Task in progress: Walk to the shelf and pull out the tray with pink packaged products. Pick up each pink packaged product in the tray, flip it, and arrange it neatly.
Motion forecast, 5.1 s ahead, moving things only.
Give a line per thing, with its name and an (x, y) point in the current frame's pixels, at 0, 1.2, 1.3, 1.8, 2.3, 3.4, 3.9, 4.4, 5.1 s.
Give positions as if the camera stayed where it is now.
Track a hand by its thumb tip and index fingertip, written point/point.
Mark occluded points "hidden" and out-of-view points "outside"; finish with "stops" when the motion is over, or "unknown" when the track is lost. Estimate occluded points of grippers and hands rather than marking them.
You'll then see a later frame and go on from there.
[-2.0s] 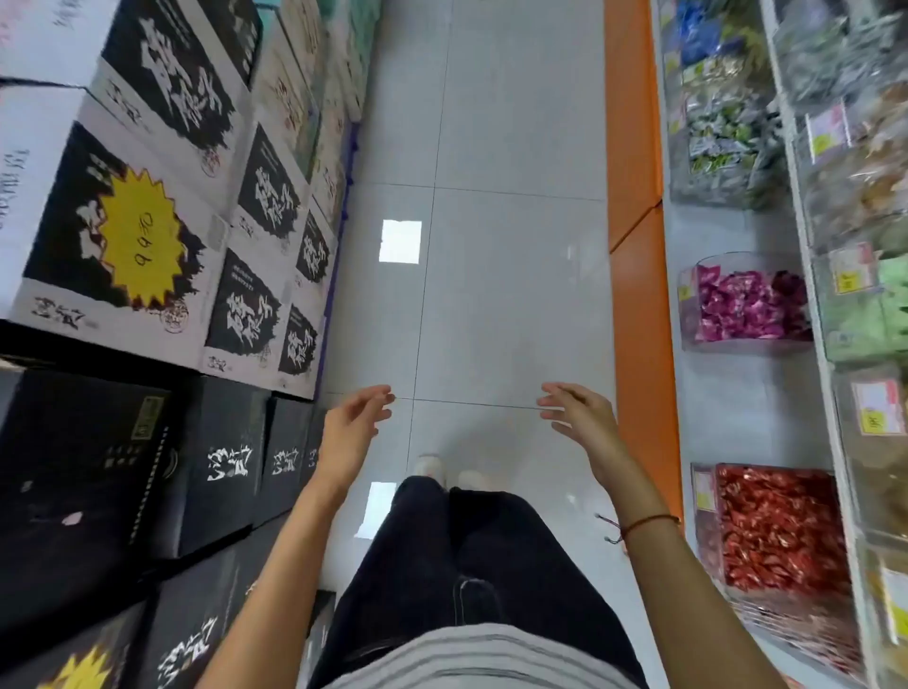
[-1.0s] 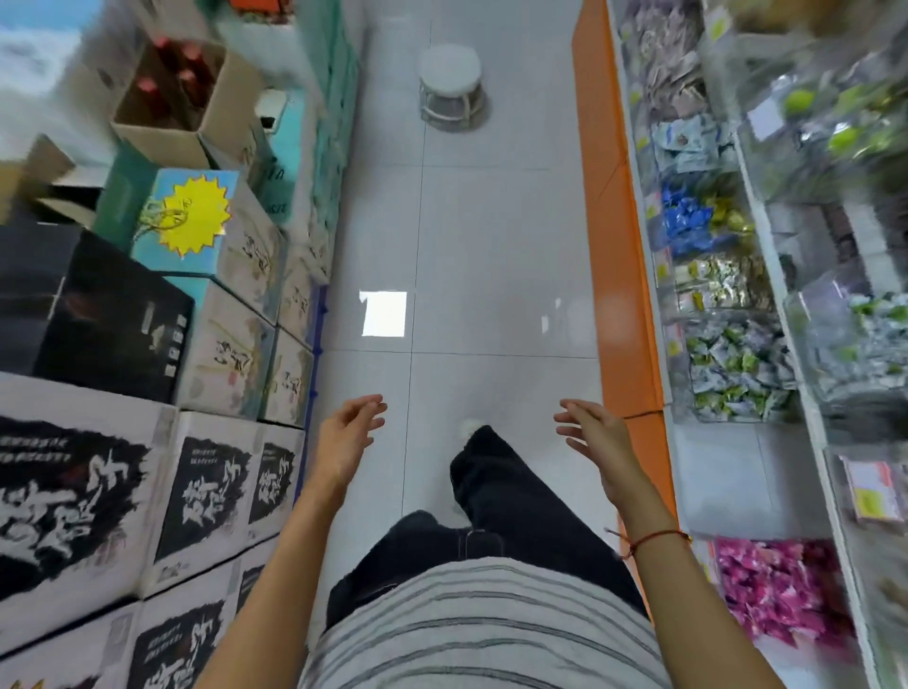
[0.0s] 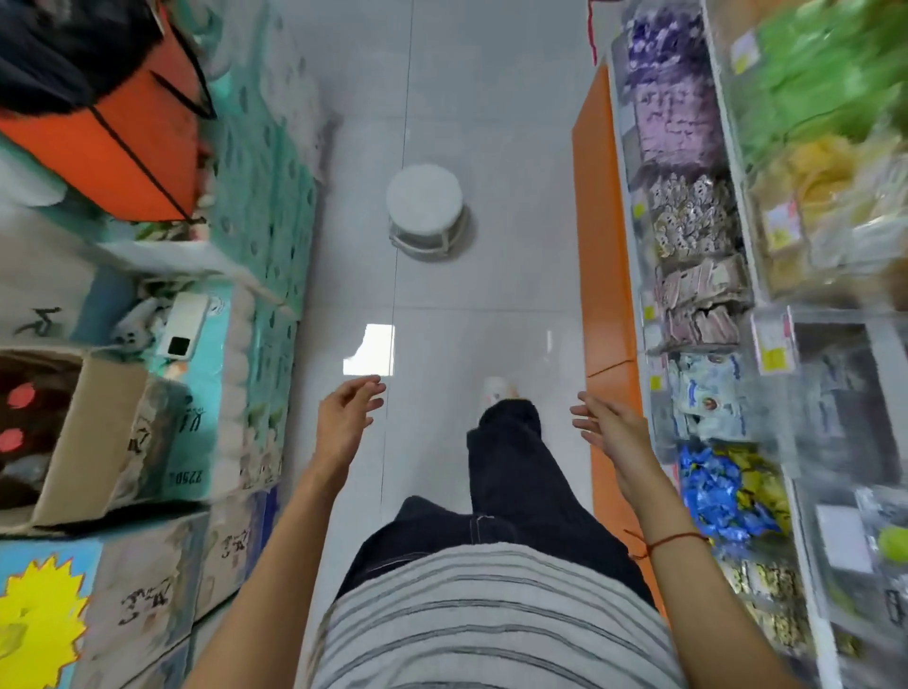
clear tray of pink packets: (677, 128) (677, 128) (677, 128) (677, 128) (673, 125) (668, 128) (654, 142) (651, 139) (657, 154)
left hand: (373, 382)/(382, 376) outside outside (656, 64)/(660, 63) (660, 89)/(666, 87) (669, 60)/(654, 64) (643, 74)/(630, 80) (634, 72)/(645, 74) (633, 70)/(643, 74)
right hand: (587, 399)/(577, 395) (652, 19)/(644, 31) (660, 27)/(649, 36) (670, 124)/(691, 132) (670, 145)/(680, 149) (678, 143)/(670, 142) (655, 152)/(666, 156) (657, 121)/(672, 122) (623, 84)/(623, 85)

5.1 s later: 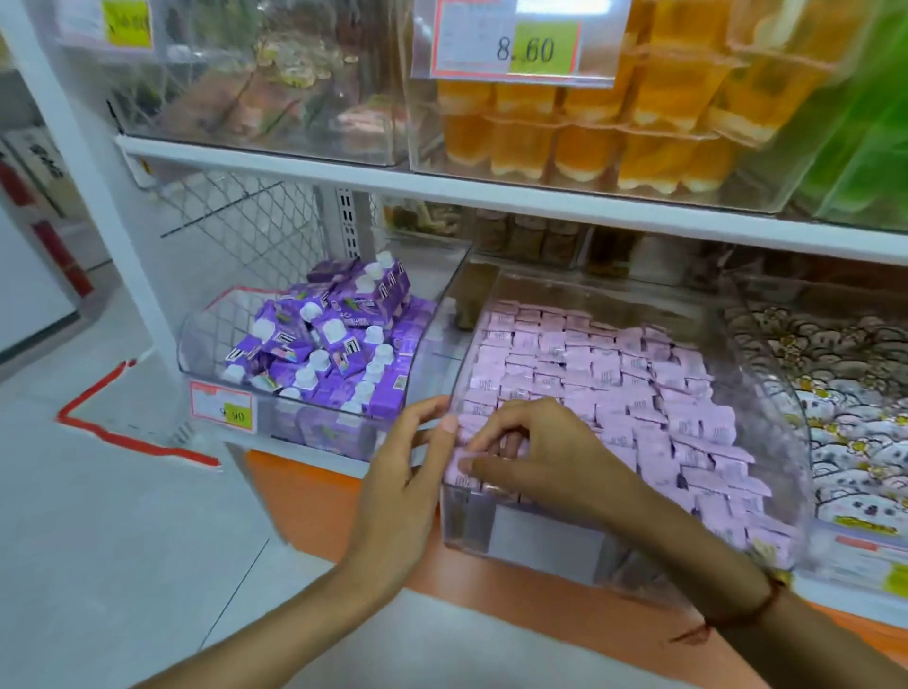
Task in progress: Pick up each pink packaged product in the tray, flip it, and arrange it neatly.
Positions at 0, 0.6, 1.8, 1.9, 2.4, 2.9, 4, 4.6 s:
pink snack packet: (471, 457) (486, 393) (478, 432) (496, 435) (465, 438) (450, 449) (462, 481) (462, 481)
left hand: (452, 420)/(460, 399) (485, 434)/(460, 363) (450, 465)/(454, 435) (480, 492)/(475, 421) (471, 470)/(462, 374) (462, 449)/(471, 385) (481, 439)/(459, 397) (472, 439)/(456, 393)
right hand: (454, 460)/(462, 460) (500, 355)/(500, 353) (496, 492)/(519, 437) (517, 492)/(540, 431) (461, 458)/(487, 397) (480, 483)/(493, 445) (468, 428)/(469, 403) (476, 386)/(475, 393)

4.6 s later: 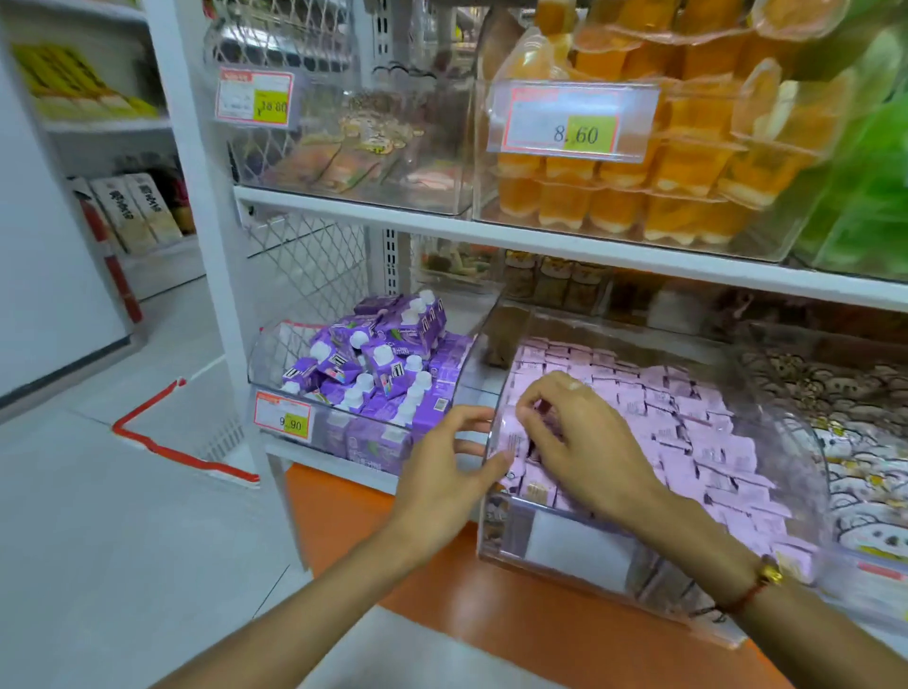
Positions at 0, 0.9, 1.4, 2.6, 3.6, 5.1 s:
pink snack packet: (516, 433) (534, 392) (524, 399) (516, 420) (602, 389) hidden
left hand: (513, 451)/(499, 410) (490, 370)/(509, 397) (503, 393)/(502, 353) (524, 411)/(534, 364) (523, 499)/(510, 453) (556, 466)/(560, 460)
right hand: (519, 402)/(517, 409) (582, 349)/(558, 370) (587, 405)/(566, 402) (546, 484)/(539, 469) (601, 382)/(627, 369) (589, 488)/(584, 480)

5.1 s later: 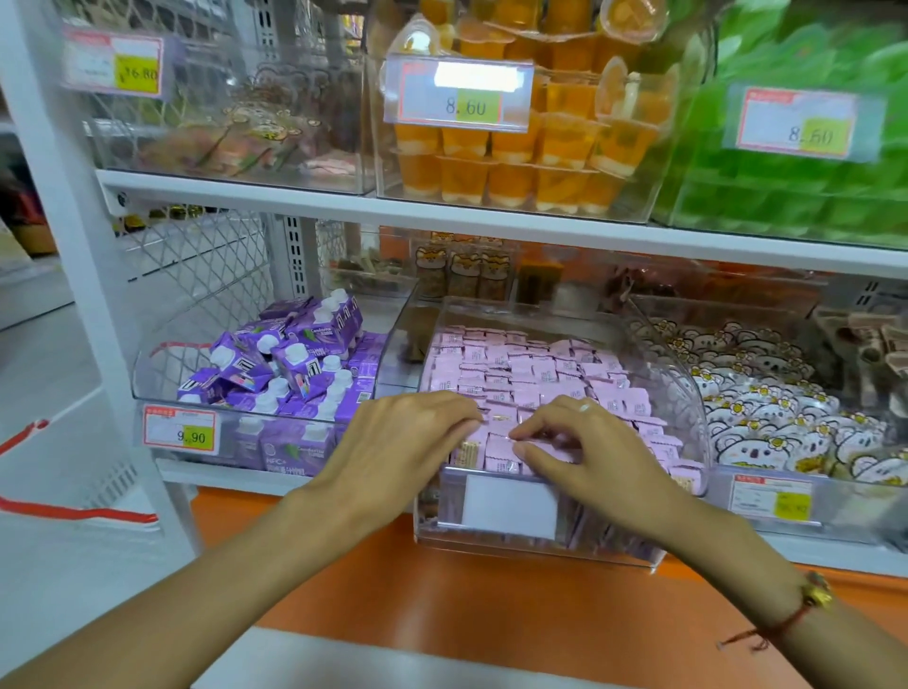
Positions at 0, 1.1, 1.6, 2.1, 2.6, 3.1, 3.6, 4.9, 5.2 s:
pink snack packet: (468, 448) (504, 393) (499, 365) (442, 351) (443, 414) (465, 456) hidden hidden hidden
pink snack packet: hidden hidden hidden hidden hidden hidden hidden (502, 457) (507, 435)
left hand: (481, 424)/(485, 421) (477, 414)/(482, 352) (484, 400)/(484, 352) (422, 342)/(414, 309) (449, 409)/(434, 377) (488, 441)/(493, 427) (511, 448)/(516, 426) (483, 456)/(489, 436) (480, 457)/(486, 437)
right hand: (514, 443)/(509, 437) (527, 383)/(489, 403) (540, 351)/(522, 338) (481, 455)/(475, 419) (513, 464)/(499, 446) (514, 461)/(496, 443) (534, 454)/(528, 450) (506, 440)/(505, 433) (516, 387)/(513, 390)

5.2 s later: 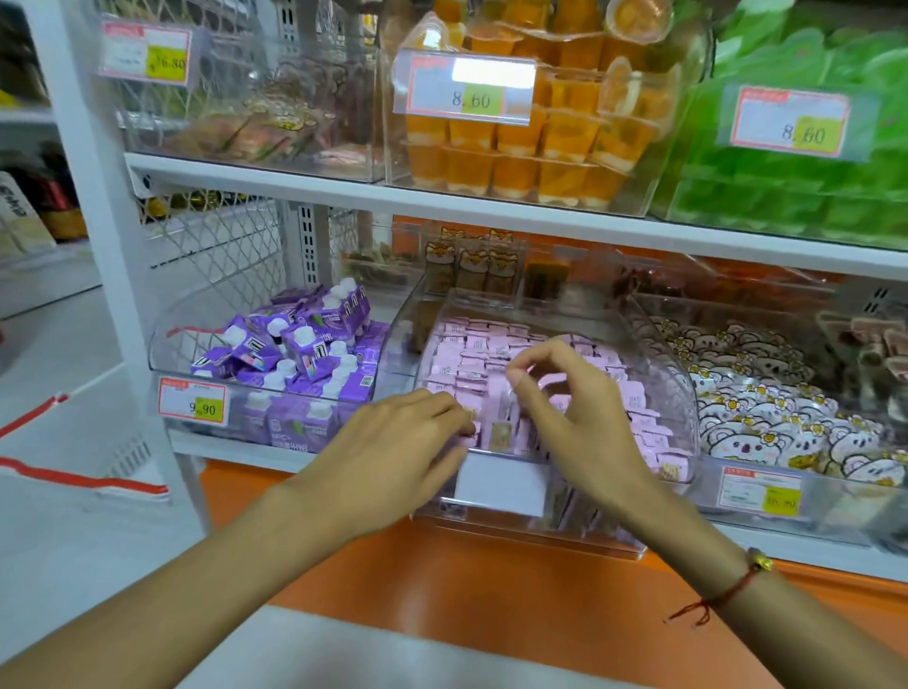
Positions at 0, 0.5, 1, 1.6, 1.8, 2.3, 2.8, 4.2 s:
pink snack packet: (499, 415) (522, 376) (508, 382) (530, 366) (530, 385) (498, 409) (505, 447) hidden
left hand: (474, 435)/(481, 418) (526, 436)/(519, 348) (463, 335)/(483, 381) (466, 428)/(466, 423) (463, 433)/(465, 426) (464, 434)/(488, 357) (501, 453)/(507, 433) (527, 410)/(535, 368)
right hand: (510, 369)/(507, 373) (583, 335)/(570, 336) (516, 387)/(510, 360) (496, 373)/(500, 366) (496, 403)/(532, 405) (487, 450)/(505, 378) (517, 452)/(499, 417) (593, 350)/(564, 360)

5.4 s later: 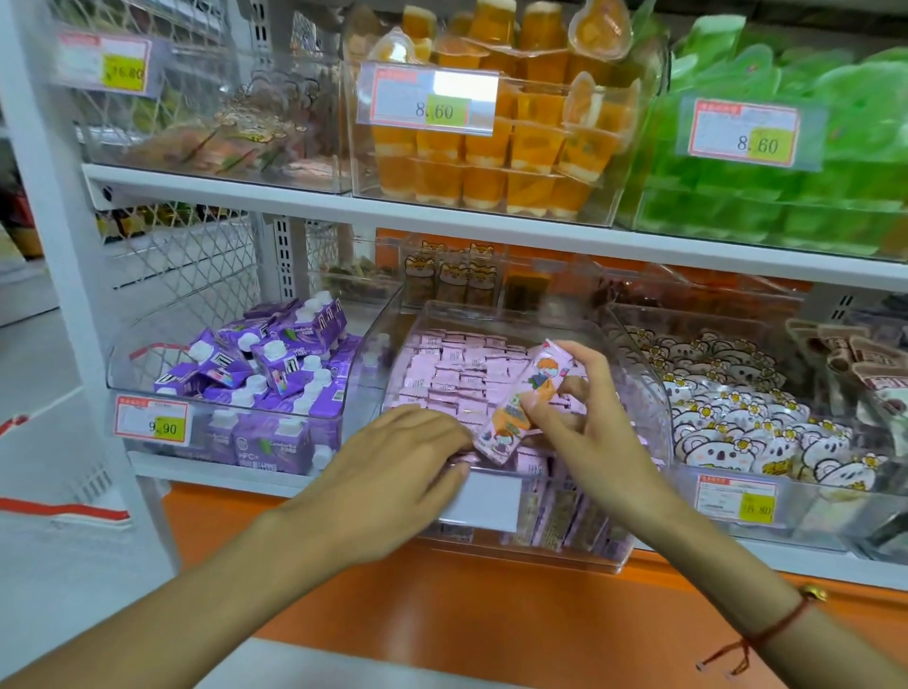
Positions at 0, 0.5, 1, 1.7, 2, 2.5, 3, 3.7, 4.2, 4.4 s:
pink snack packet: (528, 401) (494, 455) (491, 457) hidden hidden hidden hidden hidden hidden hidden
pink snack packet: hidden hidden hidden (534, 438) (577, 372) (507, 373) (509, 428) (547, 400) (520, 478) (520, 484)
left hand: (478, 454)/(476, 449) (483, 473)/(494, 428) (478, 479)/(488, 413) (507, 472)/(523, 420) (525, 452)/(502, 361) (463, 380)/(490, 408) (469, 375)/(443, 445) (492, 452)/(502, 436) (486, 452)/(494, 433) (488, 452)/(497, 421)
right hand: (522, 393)/(542, 341) (499, 463)/(483, 436) (504, 463)/(493, 405) (543, 383)/(539, 398) (649, 324)/(624, 337) (570, 361)/(557, 329) (526, 429)/(521, 338) (547, 399)/(571, 336) (527, 451)/(506, 423) (528, 452)/(499, 427)

